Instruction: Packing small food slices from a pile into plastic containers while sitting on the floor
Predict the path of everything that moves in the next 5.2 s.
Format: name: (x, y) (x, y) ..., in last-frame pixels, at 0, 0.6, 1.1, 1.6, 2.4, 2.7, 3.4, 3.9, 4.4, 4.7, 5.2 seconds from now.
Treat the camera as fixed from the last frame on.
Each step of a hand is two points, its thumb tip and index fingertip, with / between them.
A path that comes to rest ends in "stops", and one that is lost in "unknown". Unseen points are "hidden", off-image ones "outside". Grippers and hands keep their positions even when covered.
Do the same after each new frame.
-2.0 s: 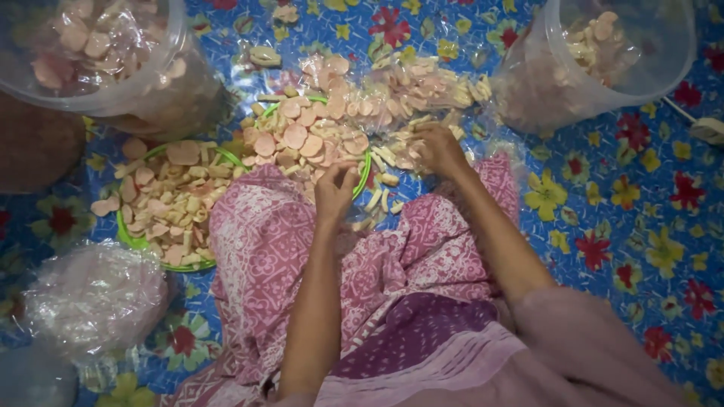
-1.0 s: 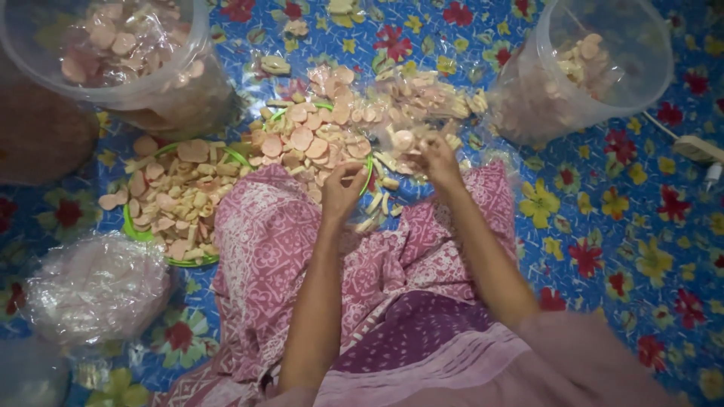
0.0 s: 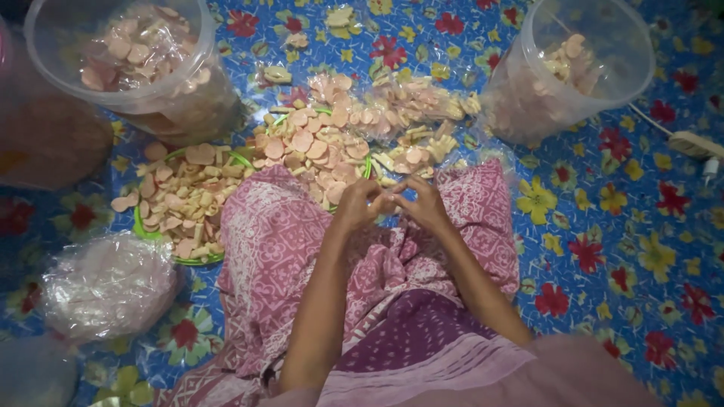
small clear packet of food slices: (386, 201) (387, 200) (390, 194) (574, 38) hidden hidden hidden hidden hidden hidden hidden
small clear packet of food slices: hidden hidden hidden hidden hidden (445, 175) (419, 160) (387, 198) (386, 199) (385, 202) (464, 121)
left hand: (385, 197)/(383, 195) (382, 193)/(378, 195) (387, 190)/(379, 194) (380, 186)/(377, 183) (374, 194)/(373, 186) (373, 195)/(372, 188) (384, 184)/(380, 173) (392, 186)/(392, 183) (389, 184)/(387, 185) (387, 181)/(385, 184) (374, 169)/(372, 162)
right hand: (391, 198)/(394, 192) (396, 190)/(400, 187) (397, 186)/(400, 185) (611, 38)/(615, 33) (459, 156)/(464, 149) (451, 157)/(459, 144) (433, 161)/(431, 155) (394, 188)/(398, 174) (394, 192)/(396, 190) (397, 192)/(404, 191) (498, 114)/(498, 112)

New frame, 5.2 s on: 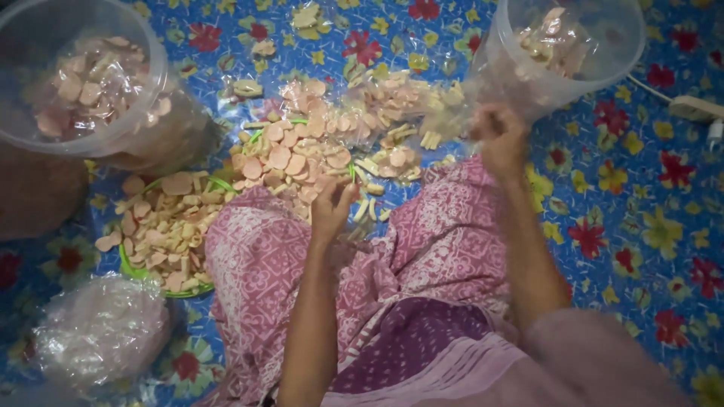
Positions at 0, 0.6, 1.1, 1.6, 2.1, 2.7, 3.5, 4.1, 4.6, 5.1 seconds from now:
small clear packet of food slices: (446, 120) (567, 46) (567, 46) (567, 46) (567, 46) (567, 46) (567, 46) (567, 46) hidden hidden
small clear packet of sticks and slices: hidden hidden (429, 157) (411, 163) (377, 203) (379, 207) (377, 208) (421, 145) (567, 46) (580, 69)
left hand: (354, 186)/(352, 177) (361, 191)/(360, 181) (363, 197)/(363, 189) (363, 198)/(362, 190) (375, 203)/(366, 187) (379, 204)/(378, 203) (373, 200)/(367, 206) (355, 186)/(354, 182) (359, 192)/(361, 189) (361, 196)/(362, 191)
right hand: (477, 116)/(476, 114) (478, 110)/(479, 107) (419, 152)/(425, 141) (417, 152)/(422, 147) (378, 200)/(379, 193) (381, 206)/(380, 199) (381, 201)/(383, 200) (428, 148)/(435, 141) (559, 77)/(558, 52) (402, 173)/(405, 161)

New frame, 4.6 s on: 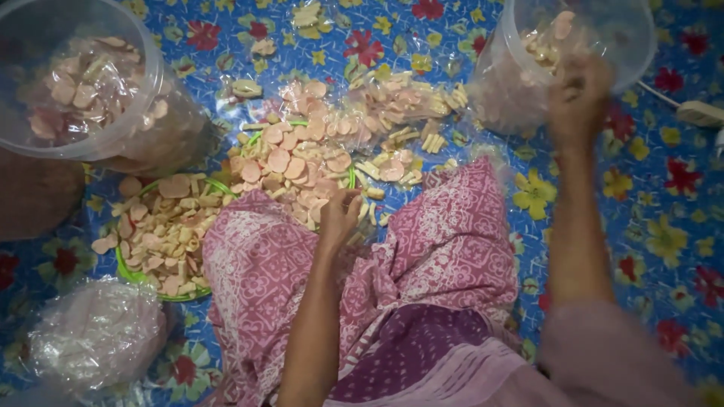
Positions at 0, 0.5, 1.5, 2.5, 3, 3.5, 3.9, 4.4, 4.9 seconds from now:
small clear packet of sticks and slices: (575, 51) (588, 75) stops
small clear packet of yellow sticks: hidden (371, 170) (373, 171) (374, 201) (375, 200) (376, 219) stops
left hand: (358, 198)/(360, 194) (361, 202)/(362, 196) (362, 205)/(363, 199) (364, 203)/(358, 193) (359, 199)/(357, 194) (370, 216)/(369, 214) (374, 210)/(372, 207) (373, 210)/(371, 209) (373, 212)/(370, 215)
right hand: (567, 85)/(566, 60) (403, 178)/(406, 166) (382, 170)/(385, 163) (380, 207)/(384, 196) (384, 202)/(390, 189) (379, 202)/(376, 194) (374, 204)/(375, 199) (374, 206)/(374, 202) (380, 200)/(382, 199)

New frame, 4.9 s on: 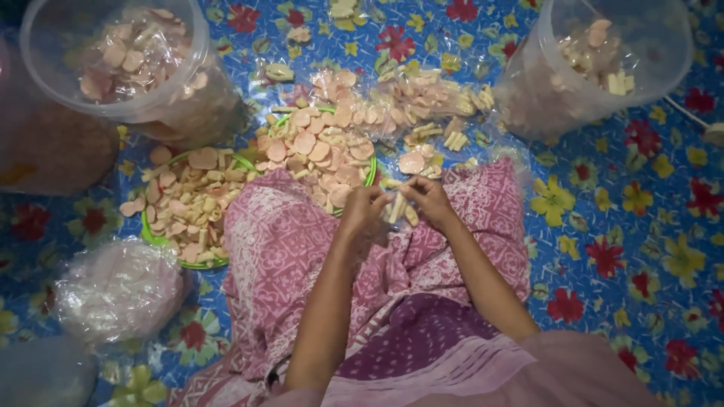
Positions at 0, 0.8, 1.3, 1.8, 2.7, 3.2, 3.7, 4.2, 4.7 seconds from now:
small clear packet of yellow sticks: (398, 206) (425, 186) (616, 80) stops
small clear packet with round pink slice: (412, 162) (412, 162) (412, 162) (412, 162) (413, 154) (390, 177) (390, 205) stops
left hand: (392, 198)/(389, 201) (383, 185)/(371, 198) (384, 196)/(382, 197) (383, 195)/(383, 197) (384, 190)/(382, 189) (374, 178)/(375, 176) (391, 201)/(389, 201) (387, 203)/(381, 203) (389, 200)/(375, 204)
right hand: (399, 188)/(401, 188) (429, 176)/(433, 170) (587, 101)/(609, 101) (443, 173)/(446, 159) (421, 162)/(425, 156) (395, 189)/(402, 174) (394, 197)/(394, 191) (397, 203)/(401, 200) (399, 198)/(404, 198)

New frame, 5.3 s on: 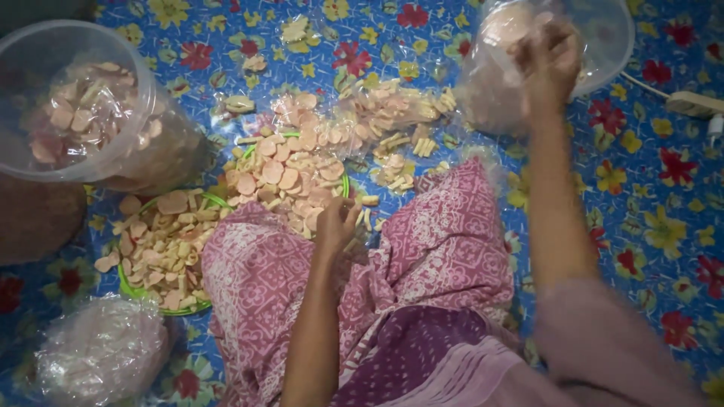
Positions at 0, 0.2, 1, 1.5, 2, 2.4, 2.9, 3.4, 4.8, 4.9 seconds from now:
bunch of clear snack packets: (390, 109) (390, 109) (390, 109) (391, 117) (389, 163) (391, 169) stops
small clear packet of food slices: hidden hidden hidden hidden hidden (394, 144) (381, 155) (367, 206) (370, 214) (370, 213)
right hand: (534, 31)/(548, 28) (553, 17)/(555, 15) (416, 134)/(415, 120) (410, 143)/(407, 142) (397, 193)/(398, 189) (393, 161)/(399, 134) (402, 144)/(403, 143) (371, 209)/(370, 203) (382, 212)/(387, 209) (383, 212)/(388, 210)

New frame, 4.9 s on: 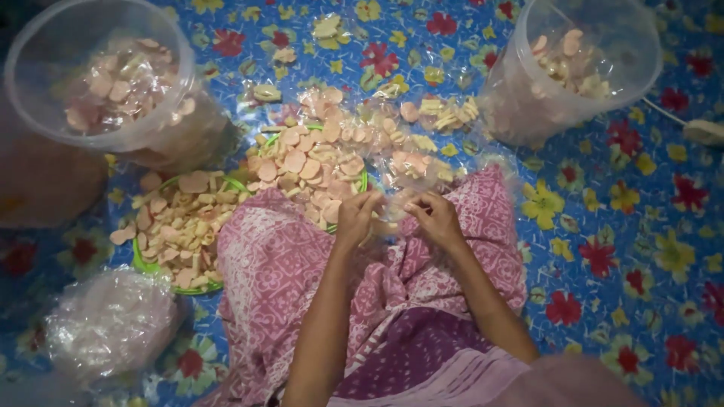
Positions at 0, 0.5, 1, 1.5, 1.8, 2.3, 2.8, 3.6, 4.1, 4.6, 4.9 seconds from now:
small clear packet of food slices: (389, 211) (563, 63) (576, 71) (576, 71) (576, 71) (576, 71) (576, 71) (576, 71) (576, 71) hidden hidden
small clear packet of pink slices: hidden hidden hidden (415, 164) (418, 165) (393, 206) (388, 213) (395, 211) (433, 170) (550, 27) (557, 55)
left hand: (378, 193)/(386, 201) (371, 192)/(374, 184) (372, 192)/(375, 186) (372, 196)/(372, 187) (372, 197)/(373, 189) (394, 217)/(390, 192) (399, 215)/(396, 204) (387, 204)/(385, 210) (372, 187)/(376, 180) stops
right hand: (404, 210)/(409, 209) (594, 74)/(605, 70) (536, 111)/(533, 101) (427, 178)/(430, 165) (446, 163)/(446, 164) (403, 206)/(402, 202) (396, 216)/(396, 214) (400, 218)/(410, 220) (457, 173)/(456, 169) (583, 16)/(590, 6) (524, 72)/(527, 58)

